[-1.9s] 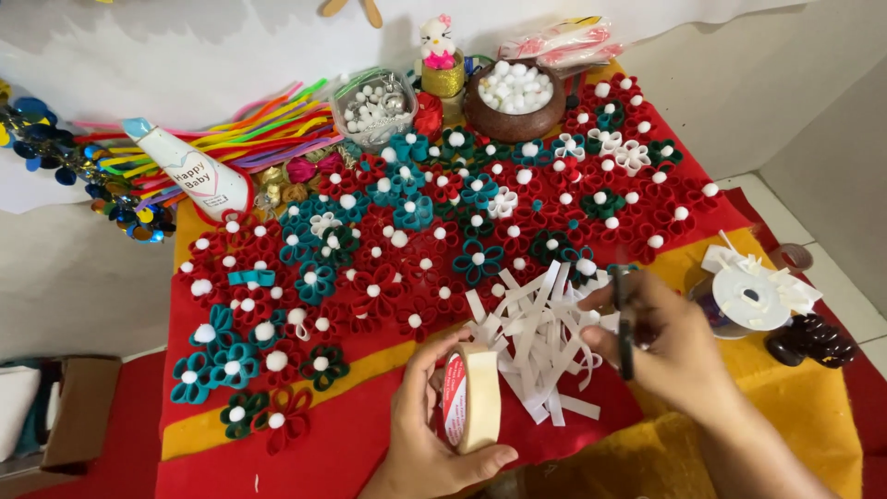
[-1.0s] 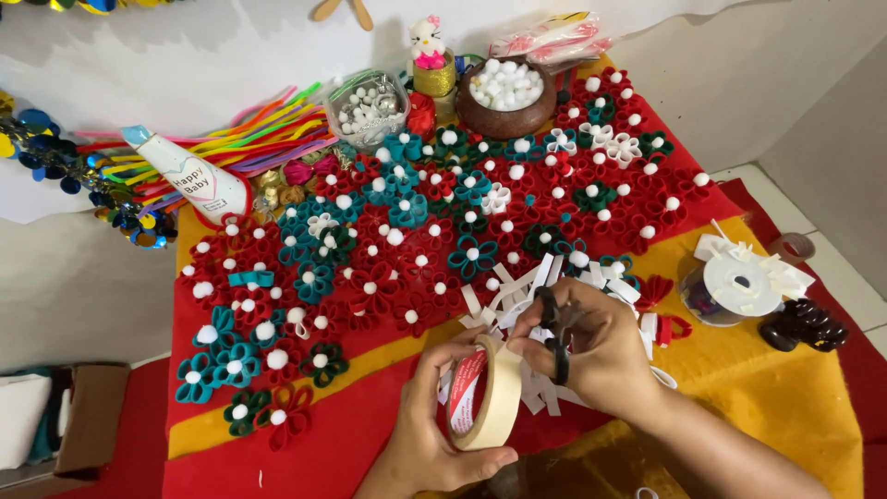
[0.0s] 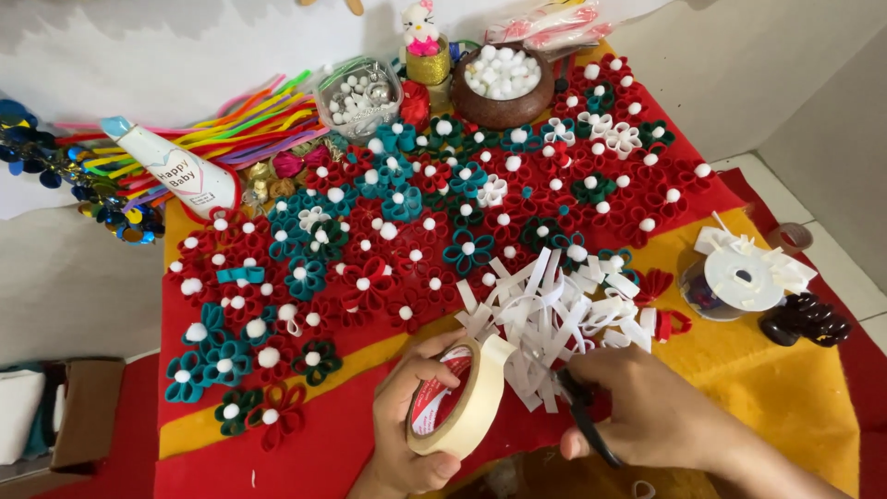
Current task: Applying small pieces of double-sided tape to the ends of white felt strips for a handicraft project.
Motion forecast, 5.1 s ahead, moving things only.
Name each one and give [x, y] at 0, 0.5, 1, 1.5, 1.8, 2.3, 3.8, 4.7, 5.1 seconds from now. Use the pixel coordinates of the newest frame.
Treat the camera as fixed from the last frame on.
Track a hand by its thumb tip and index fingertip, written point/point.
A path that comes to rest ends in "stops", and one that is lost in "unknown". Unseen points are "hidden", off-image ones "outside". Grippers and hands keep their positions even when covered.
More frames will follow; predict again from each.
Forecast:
black-handled scissors: [574, 402] [561, 397] [562, 395] [562, 394] [562, 393] [564, 389] [556, 400] [594, 363] [754, 304]
left hand: [453, 461]/[458, 384] [465, 464]/[464, 387] [469, 463]/[468, 390] [468, 463]/[467, 389] [471, 462]/[467, 388] [475, 461]/[470, 388] [510, 381]/[506, 375] [516, 381]/[522, 372] [509, 405]/[457, 331]
right hand: [561, 446]/[603, 406] [559, 440]/[590, 409] [556, 439]/[592, 407] [554, 437]/[593, 407] [555, 437]/[594, 408] [554, 438]/[599, 403] [567, 410]/[590, 400] [537, 384]/[561, 361] [686, 331]/[695, 315]

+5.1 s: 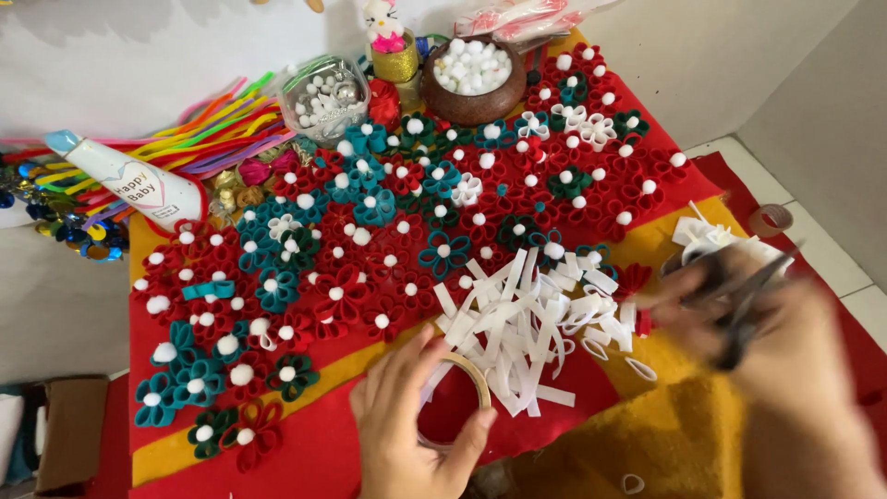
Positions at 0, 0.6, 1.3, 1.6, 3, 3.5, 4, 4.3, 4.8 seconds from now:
roll of cream tape: [449, 401] [450, 407] [473, 451] [476, 456] [492, 423] [467, 439] [474, 447] [478, 449] [489, 450]
black-handled scissors: [737, 294] [775, 210] [757, 203] [763, 196] [583, 344] [591, 405] [588, 435] [591, 434] [601, 438]
left hand: [491, 413]/[435, 338] [494, 438]/[447, 346] [448, 427]/[467, 391] [498, 496]/[473, 383] [531, 470]/[477, 354] outside/[453, 367] outside/[466, 371] outside/[470, 373] outside/[481, 374]
right hand: [670, 324]/[679, 307] [741, 246]/[758, 226] [724, 243]/[754, 225] [731, 240]/[766, 215] [531, 377]/[548, 354] [569, 450]/[585, 405] [622, 493]/[580, 453] [624, 491]/[592, 453] outside/[591, 451]

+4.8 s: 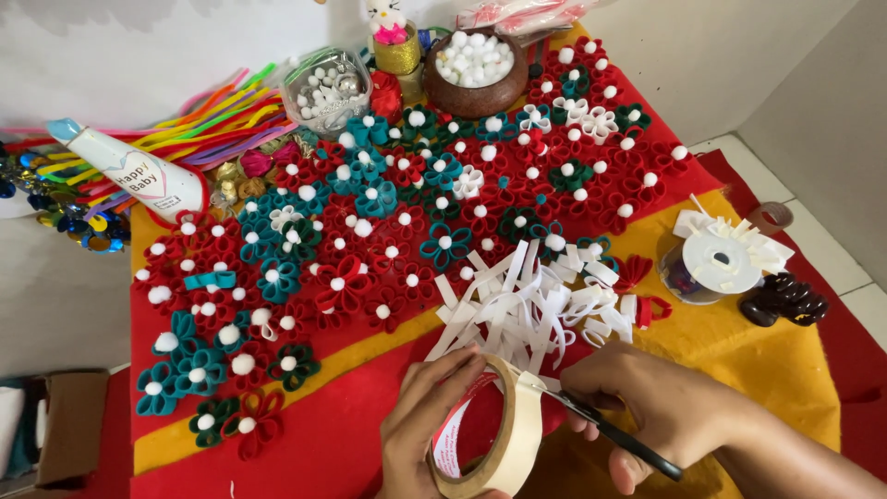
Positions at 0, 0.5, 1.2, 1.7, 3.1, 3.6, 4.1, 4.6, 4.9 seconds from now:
roll of cream tape: [486, 428] [482, 424] [483, 429] [485, 429] [484, 430] [483, 429] [479, 427] [442, 394] [442, 394]
black-handled scissors: [596, 420] [602, 412] [588, 417] [592, 418] [585, 414] [582, 412] [576, 406] [549, 367] [536, 382]
small cut piece of tape: hidden hidden hidden hidden hidden hidden hidden [511, 350] [487, 382]
left hand: [505, 496]/[479, 359] [504, 494]/[475, 356] [502, 492]/[478, 359] [502, 494]/[480, 360] [499, 494]/[478, 360] [501, 492]/[477, 359] [498, 470]/[469, 358] [504, 450]/[436, 365] [484, 396]/[467, 358]
right hand: [628, 475]/[587, 435] [620, 460]/[592, 417] [617, 472]/[588, 432] [621, 476]/[590, 434] [603, 474]/[599, 434] [587, 477]/[614, 427] [585, 478]/[611, 413] [555, 401]/[579, 364] [557, 388]/[561, 362]

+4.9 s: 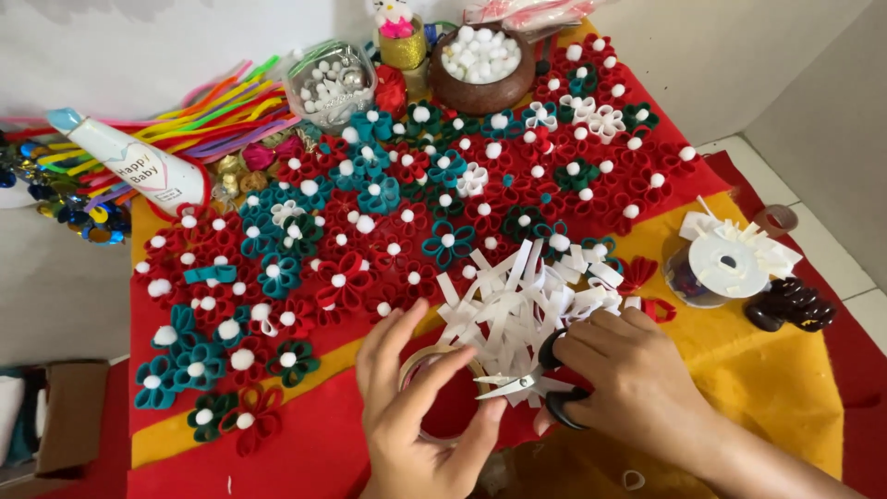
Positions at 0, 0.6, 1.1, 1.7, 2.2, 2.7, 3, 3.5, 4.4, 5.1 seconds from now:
roll of cream tape: [443, 395] [443, 395] [443, 395] [443, 395] [443, 395] [443, 395] [443, 395] [443, 395] [439, 398] [469, 389]
black-handled scissors: [541, 381] [548, 380] [562, 381] [576, 366] [876, 308] [846, 292] [878, 299] [838, 287] outside [600, 342]
small cut piece of tape: [491, 380] [502, 376] [481, 365] [513, 382] [773, 273] [766, 286] [774, 291] [761, 283] [772, 293] [772, 293]
left hand: [490, 395]/[473, 357] [493, 367]/[486, 374] [470, 362]/[469, 366] [503, 373]/[497, 373] [464, 372]/[452, 370] [482, 379]/[449, 385] [485, 381]/[454, 387] [487, 382]/[453, 386] [493, 447]/[435, 364] [515, 441]/[449, 369]
right hand: [561, 388]/[566, 362] [576, 388]/[580, 360] [571, 415]/[582, 351] [522, 384]/[542, 367] [781, 286]/[821, 288] [767, 281]/[810, 284] [807, 280]/[839, 285] [761, 278]/[794, 283] [829, 274]/[859, 290] [543, 369]/[549, 331]

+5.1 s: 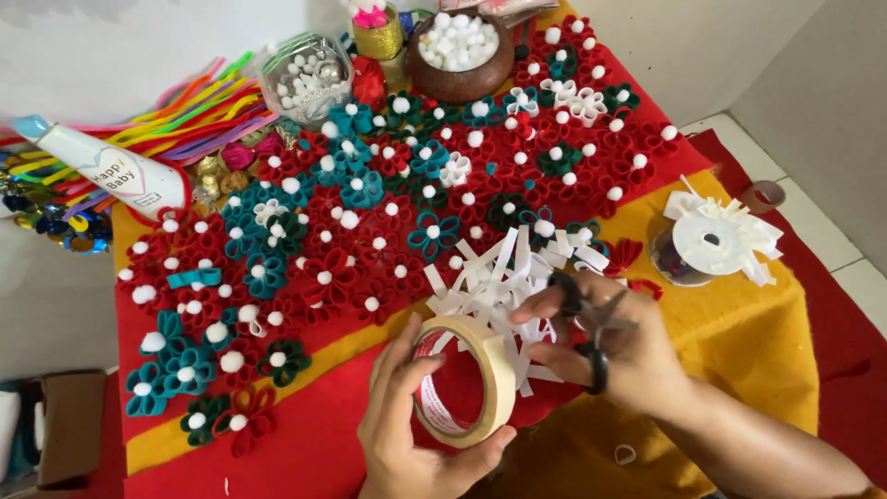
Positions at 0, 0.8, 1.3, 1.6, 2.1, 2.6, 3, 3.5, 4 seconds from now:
roll of cream tape: [462, 381] [495, 369] [465, 375] [464, 375] [471, 376] [483, 381] [480, 363] [472, 361] [457, 360]
black-handled scissors: [590, 327] [638, 347] [616, 348] [595, 391] [581, 382] [606, 321] [631, 328] [595, 336] [684, 282]
left hand: [509, 430]/[440, 362] [499, 470]/[465, 406] [471, 446]/[431, 370] [467, 449]/[428, 369] [470, 448]/[438, 369] [485, 456]/[446, 374] [480, 430]/[440, 368] [471, 422]/[434, 363] [457, 418]/[421, 362]
right hand: [535, 357]/[539, 319] [559, 341]/[569, 324] [595, 385]/[580, 342] [589, 431]/[586, 406] [584, 423]/[571, 394] [543, 363]/[549, 326] [558, 326]/[568, 317] [545, 360]/[548, 323] [616, 303]/[616, 306]

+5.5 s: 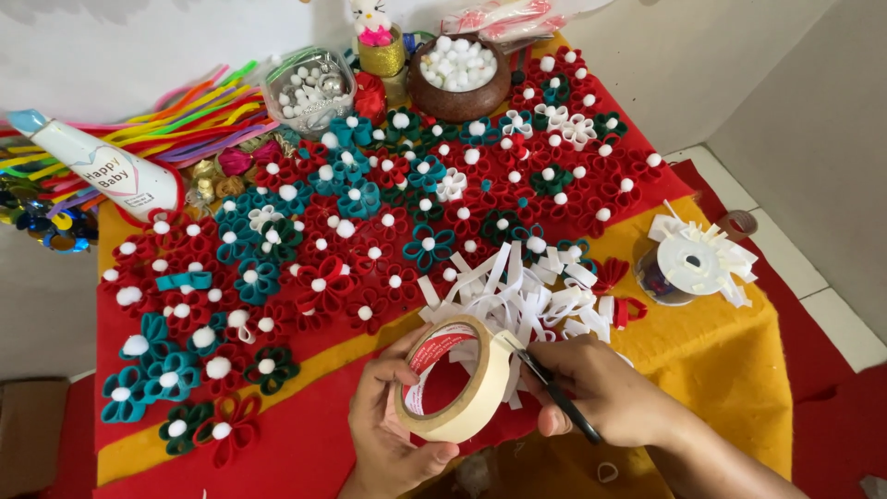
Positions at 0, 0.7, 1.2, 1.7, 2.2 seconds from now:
right hand: [542, 417]/[554, 397] [540, 411]/[561, 399] stops

